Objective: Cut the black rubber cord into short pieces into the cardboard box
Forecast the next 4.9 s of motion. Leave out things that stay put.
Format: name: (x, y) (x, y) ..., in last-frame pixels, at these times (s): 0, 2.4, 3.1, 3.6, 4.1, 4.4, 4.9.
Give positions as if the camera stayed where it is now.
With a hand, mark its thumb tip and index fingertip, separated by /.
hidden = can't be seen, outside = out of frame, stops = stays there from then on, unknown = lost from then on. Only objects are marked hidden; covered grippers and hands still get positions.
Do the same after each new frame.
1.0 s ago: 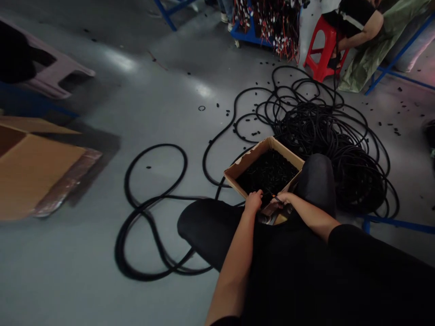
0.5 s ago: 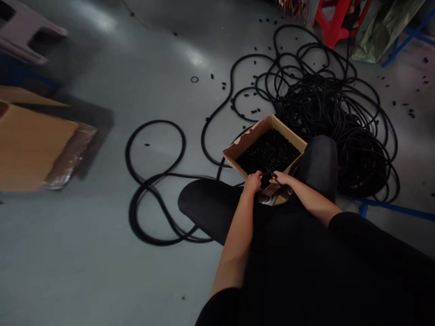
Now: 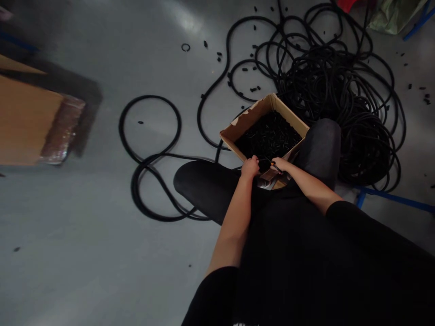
right hand: (273, 169)/(272, 168) (269, 168)/(267, 164) (267, 166)/(268, 164) (269, 165)/(272, 165) (265, 166)/(266, 164) stops

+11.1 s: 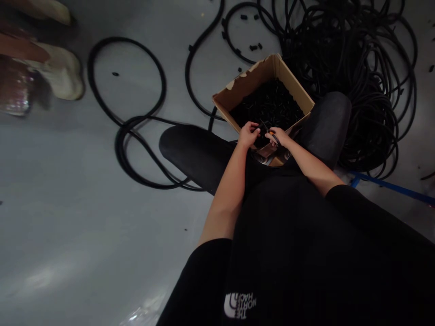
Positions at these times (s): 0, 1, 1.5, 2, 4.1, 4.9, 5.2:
scissors: (268, 131) (268, 133) (268, 133) hidden (270, 130) (263, 139) (261, 134)
long black rubber cord: (258, 127) (259, 127) (257, 127) (259, 129) (256, 128) (246, 125) (241, 124)

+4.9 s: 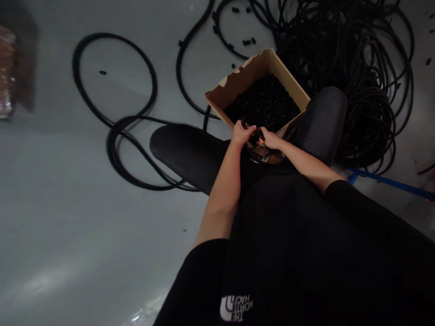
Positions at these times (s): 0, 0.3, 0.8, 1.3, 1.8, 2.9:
scissors: (259, 137) (257, 131) (257, 132) (257, 132) (259, 131) (261, 125)
right hand: (259, 144)/(257, 133) (261, 138)/(256, 125) (263, 139)/(248, 122) (265, 137)/(261, 127) (266, 138)/(264, 131) (261, 135)/(265, 130)

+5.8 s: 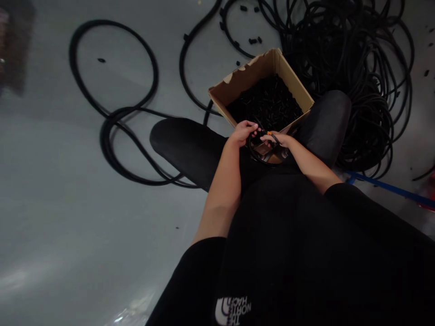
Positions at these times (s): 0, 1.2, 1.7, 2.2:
right hand: (257, 140)/(264, 141) (258, 129)/(267, 135) unknown

